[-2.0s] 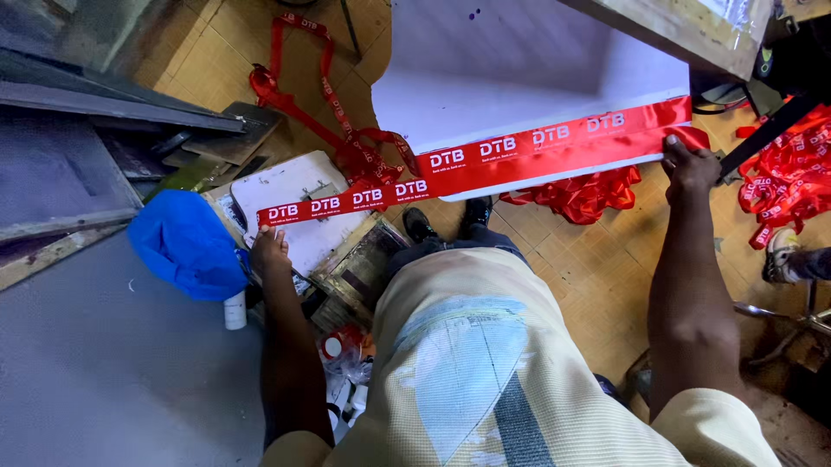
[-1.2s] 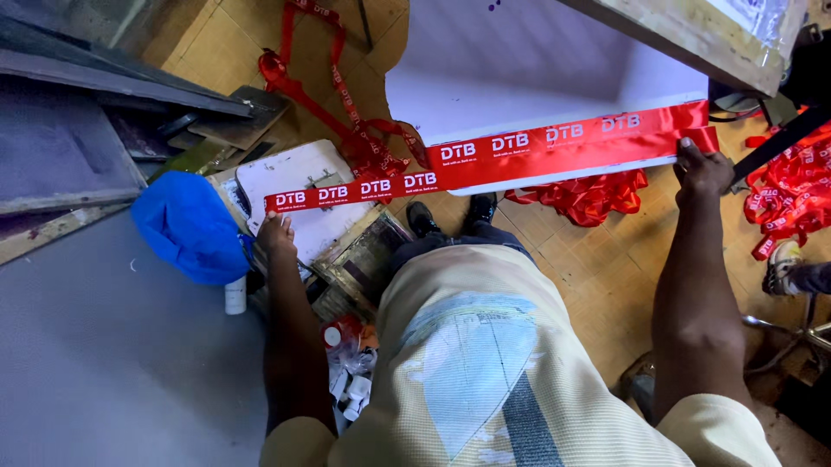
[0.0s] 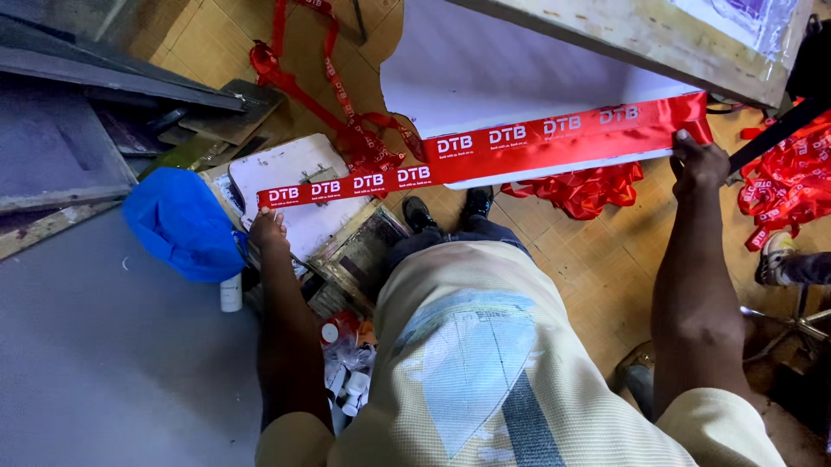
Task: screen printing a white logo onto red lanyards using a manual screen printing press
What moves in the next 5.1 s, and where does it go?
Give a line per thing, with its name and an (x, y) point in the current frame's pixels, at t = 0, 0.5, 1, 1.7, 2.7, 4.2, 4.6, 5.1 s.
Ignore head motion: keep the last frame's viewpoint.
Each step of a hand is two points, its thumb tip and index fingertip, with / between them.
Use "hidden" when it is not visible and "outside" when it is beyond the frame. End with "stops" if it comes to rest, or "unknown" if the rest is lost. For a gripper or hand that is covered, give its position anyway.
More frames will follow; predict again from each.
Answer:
red satin lanyard ribbon: (488, 165) (489, 162) (489, 156) (545, 151) stops
red satin lanyard ribbon: (561, 127) (561, 127) (561, 127) (561, 127) (446, 156) (582, 135) (560, 156) (482, 155)
wooden printing screen frame: (675, 36) (675, 36) (675, 36) (675, 36) (568, 37) outside stops
left hand: (270, 207)/(269, 209) (269, 206)/(268, 208) (268, 205)/(266, 207) (438, 182)/(440, 165) (397, 151)/(405, 155) (435, 173)/(441, 177) (341, 185)/(343, 186) (248, 197)/(244, 198)
right hand: (679, 128)/(694, 144) (674, 131)/(686, 140) (675, 132)/(694, 148) (506, 178)/(520, 168) (655, 151)/(640, 160) (761, 116)/(762, 125) (798, 137)/(794, 139) (689, 123)/(696, 130)

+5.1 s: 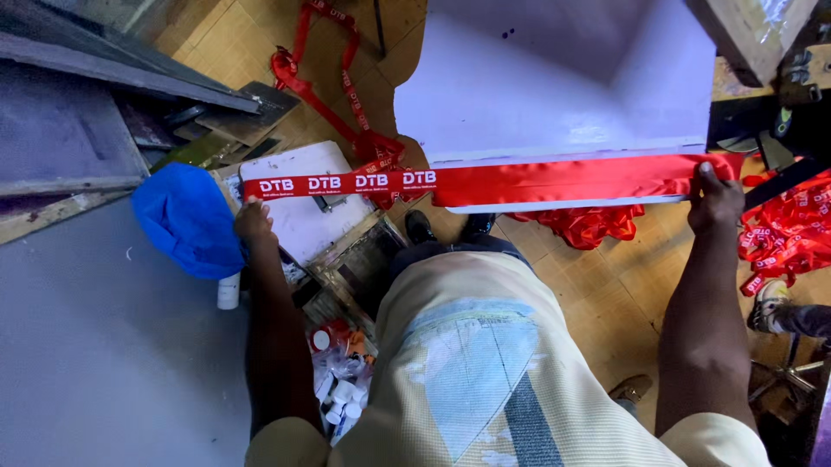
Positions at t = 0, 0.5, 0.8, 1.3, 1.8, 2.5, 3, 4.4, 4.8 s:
red satin lanyard ribbon: (493, 175) (489, 172) (492, 172) (493, 169) (493, 171) (495, 168) (552, 164) stops
wooden printing screen frame: (760, 29) (760, 29) (760, 29) (760, 29) (760, 29) (760, 29) (760, 29) outside outside
left hand: (257, 194)/(253, 195) (241, 193)/(241, 197) (252, 193)/(248, 193) (253, 191)/(252, 197) (256, 192)/(255, 197) (264, 193)/(262, 197) (287, 197)/(291, 199) (438, 211)/(437, 206) (428, 214)/(433, 221)
right hand: (701, 161)/(707, 169) (695, 151)/(713, 177) (702, 150)/(709, 173) (703, 147)/(714, 173) (703, 148)/(714, 178) (706, 148)/(714, 171) (704, 148)/(740, 172) (715, 52)/(726, 58) (712, 111)/(727, 109)

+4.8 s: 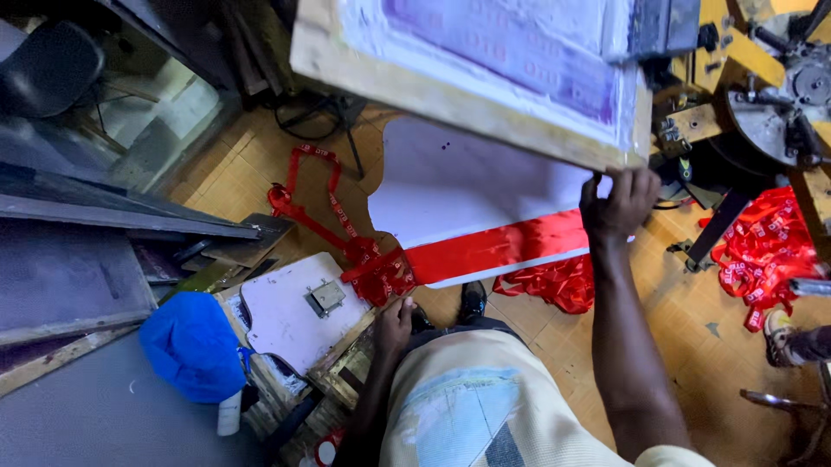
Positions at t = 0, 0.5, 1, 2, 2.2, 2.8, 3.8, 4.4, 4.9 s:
wooden printing screen frame: (487, 58) (509, 129) (485, 197) (484, 194) (485, 193) (470, 207) stops
small dark squeegee: (653, 29) (653, 29) (653, 29) (594, 188) (546, 198) (398, 247) (535, 231) (580, 220) (391, 259)
left hand: (409, 297)/(415, 304) (369, 245)/(385, 253) (374, 301)/(375, 316) (382, 288)/(393, 298) (383, 284)/(395, 297) (376, 293)/(389, 307) (377, 293)/(386, 300) (381, 295)/(389, 301) (375, 291)/(380, 296)
right hand: (602, 177)/(609, 175) (527, 290)/(547, 261) (594, 250)/(598, 251) (599, 188)/(607, 180) (560, 201)/(561, 193) (428, 252)/(423, 245) (555, 225)/(556, 228) (582, 220)/(603, 221) (410, 275)/(420, 266)

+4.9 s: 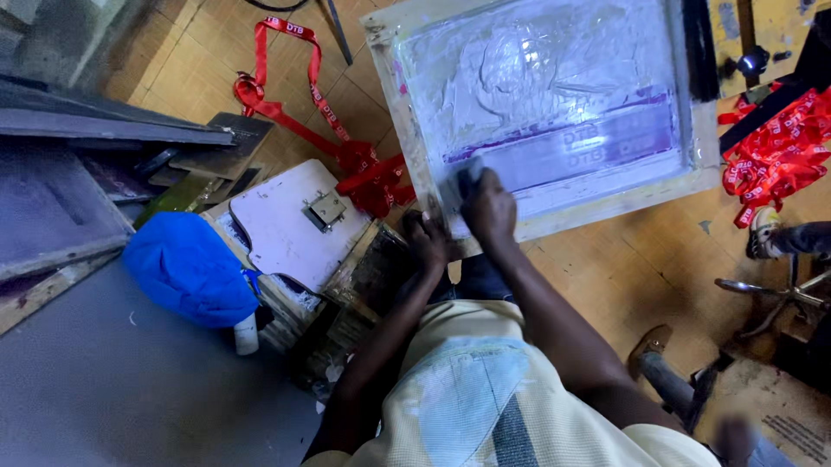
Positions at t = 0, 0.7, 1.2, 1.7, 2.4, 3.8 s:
wooden printing screen frame: (543, 104) (542, 110) (546, 107) (544, 103) (548, 110) (694, 201)
small dark squeegee: (467, 179) (689, 119) (594, 144) (450, 191) (731, 112) hidden
left hand: (421, 212)/(425, 217) (427, 215)/(428, 223) (426, 211)/(431, 217) (421, 211)/(439, 214) (430, 219)/(430, 227) (451, 237)/(467, 245)
right hand: (470, 194)/(482, 183) (691, 124)/(699, 121) (593, 160)/(610, 151) (460, 209)/(463, 193) (722, 124)/(744, 97) (638, 278)/(645, 281)

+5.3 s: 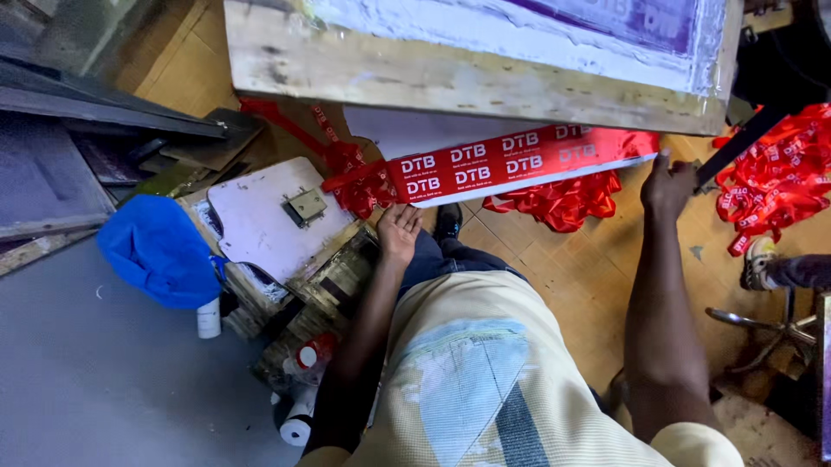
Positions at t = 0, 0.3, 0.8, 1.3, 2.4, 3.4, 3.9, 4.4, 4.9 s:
red satin lanyard ribbon: (526, 166) (526, 166) (526, 166) (545, 172) (454, 188) (454, 189) (453, 187) (451, 186) (525, 173)
left hand: (394, 205)/(405, 202) (397, 206)/(407, 201) (403, 203)/(399, 205) (330, 208)/(323, 198) (228, 242)/(227, 243) (238, 250)/(237, 245) (234, 239)/(236, 241) (234, 238)/(242, 241) (266, 232)/(267, 240)
right hand: (666, 147)/(671, 164) (668, 136)/(666, 169) (671, 144)/(673, 148) (778, 153)/(773, 135) (649, 152)/(656, 153) (648, 150)/(664, 163) (648, 154)/(662, 162) (649, 153)/(665, 162) (641, 153)/(670, 162)

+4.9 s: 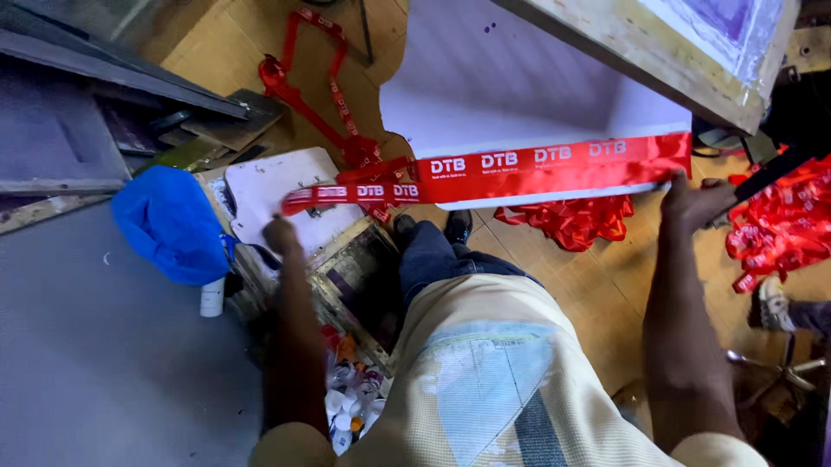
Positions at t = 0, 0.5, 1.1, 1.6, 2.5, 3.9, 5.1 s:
red satin lanyard ribbon: (552, 156) (552, 156) (552, 156) (552, 156) (549, 149) (545, 152) (483, 168)
left hand: (279, 212)/(279, 221) (469, 212)/(467, 186) (394, 167)/(404, 169) (403, 171)/(413, 175) (423, 172)/(426, 179) (427, 183)/(432, 191) (239, 198)/(246, 194)
right hand: (669, 171)/(698, 182) (509, 198)/(508, 187) (692, 132)/(671, 156) (692, 135)/(678, 132) (727, 141)/(722, 129) (703, 132)/(709, 125) (696, 152)/(704, 155)

